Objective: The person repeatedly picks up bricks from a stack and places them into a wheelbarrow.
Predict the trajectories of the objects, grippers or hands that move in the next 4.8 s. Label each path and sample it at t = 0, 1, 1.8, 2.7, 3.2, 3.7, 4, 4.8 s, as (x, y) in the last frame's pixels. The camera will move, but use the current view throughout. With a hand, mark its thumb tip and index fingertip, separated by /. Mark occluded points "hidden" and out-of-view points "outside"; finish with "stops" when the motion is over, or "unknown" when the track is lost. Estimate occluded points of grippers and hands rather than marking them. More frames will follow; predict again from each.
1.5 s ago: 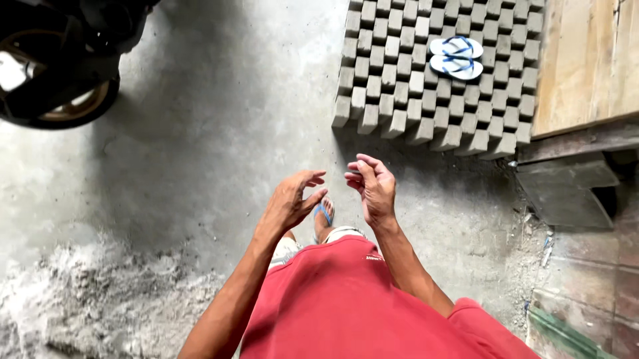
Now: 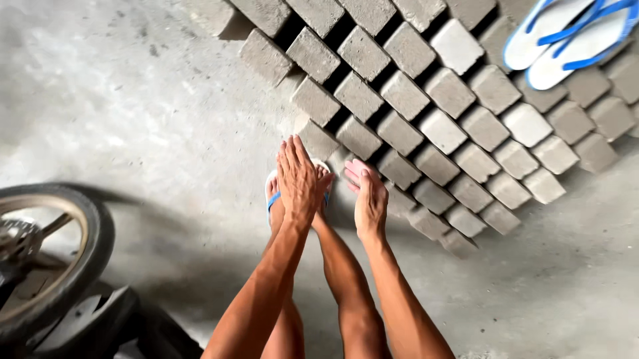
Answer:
gray hexagonal concrete brick: (318, 142) (309, 295) outside outside outside outside outside outside
left hand: (333, 180)/(297, 139) (316, 350)/(252, 221) outside outside outside outside outside outside
right hand: (364, 171)/(354, 161) (315, 312)/(343, 270) outside outside outside outside outside outside

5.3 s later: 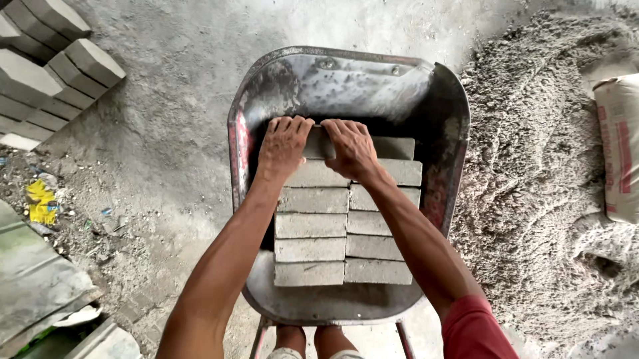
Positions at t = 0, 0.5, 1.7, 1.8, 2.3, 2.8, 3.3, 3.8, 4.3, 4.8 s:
gray hexagonal concrete brick: (316, 143) (314, 147) (342, 184) (342, 184) hidden hidden hidden hidden hidden hidden
left hand: (301, 159)/(308, 124) (300, 165)/(309, 132) outside outside outside outside outside outside outside outside
right hand: (330, 162)/(325, 127) (326, 164)/(321, 134) outside outside outside outside outside outside outside outside

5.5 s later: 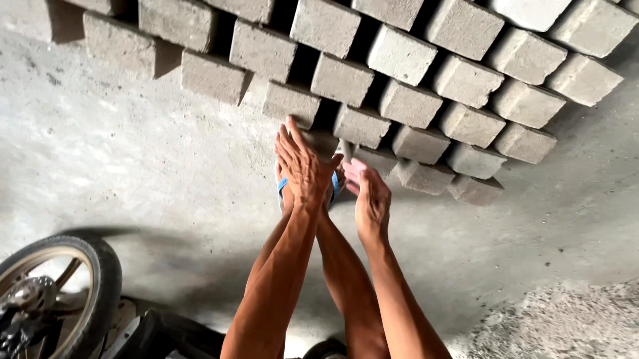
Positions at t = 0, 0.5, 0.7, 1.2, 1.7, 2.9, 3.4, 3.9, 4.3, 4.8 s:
gray hexagonal concrete brick: (318, 146) (325, 232) outside outside outside outside outside outside outside outside
left hand: (341, 158)/(288, 120) (353, 275)/(264, 201) outside outside outside outside outside outside outside outside
right hand: (364, 167)/(354, 157) (344, 271)/(371, 214) outside outside outside outside outside outside outside outside

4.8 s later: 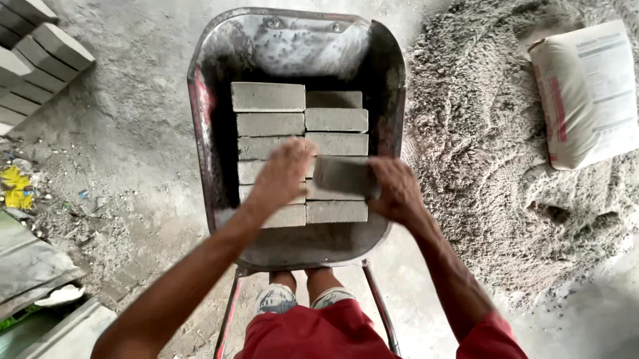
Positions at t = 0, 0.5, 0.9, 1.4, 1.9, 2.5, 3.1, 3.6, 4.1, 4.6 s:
gray hexagonal concrete brick: (346, 177) (352, 92) (341, 100) (339, 102) (343, 97) (343, 97) hidden hidden hidden hidden
left hand: (313, 191)/(313, 148) (285, 120)/(289, 82) (278, 127)/(287, 94) (277, 117)/(287, 91) (340, 173)/(349, 172) outside outside outside outside outside
right hand: (373, 201)/(368, 162) (358, 110)/(351, 79) (346, 117)/(339, 88) (343, 119)/(335, 90) (366, 177)/(363, 190) outside outside outside outside outside

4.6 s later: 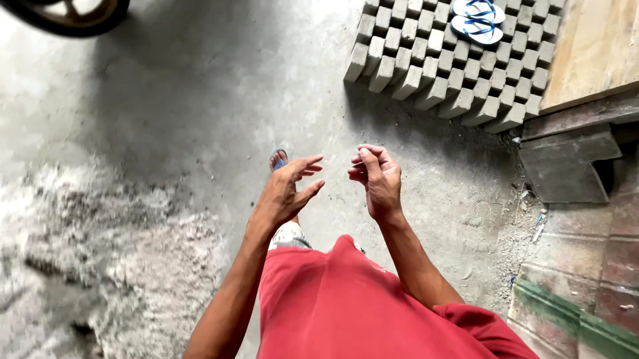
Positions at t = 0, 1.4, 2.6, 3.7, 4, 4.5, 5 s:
gray hexagonal concrete brick: (370, 6) (370, 6) outside outside (338, 57) (394, 247) outside
left hand: (323, 185)/(323, 157) outside outside outside (350, 35)/(352, 70) (409, 223)/(406, 265) outside
right hand: (363, 149)/(360, 149) outside outside outside (322, 28)/(337, 65) (390, 231)/(395, 266) outside

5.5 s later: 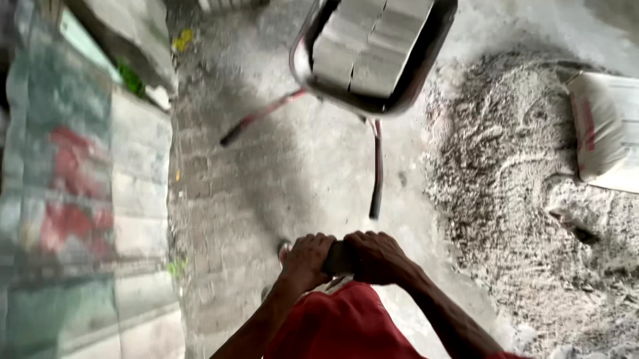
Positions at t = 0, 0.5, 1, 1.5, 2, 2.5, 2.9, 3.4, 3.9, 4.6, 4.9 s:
gray hexagonal concrete brick: (340, 257) (331, 128) (349, 48) outside outside (372, 3) (373, 6) (367, 11) outside stops
left hand: (330, 278)/(333, 240) (316, 137)/(328, 114) (333, 51)/(348, 33) outside outside (368, 1)/outside outside outside/(364, 0) outside (374, 7)/(387, 14) (373, 83)/(386, 93)
right hand: (359, 276)/(348, 243) (339, 131)/(339, 112) (354, 46)/(358, 29) outside outside outside outside outside/(380, 9) outside (392, 27)/(391, 32) (394, 117)/(380, 117)

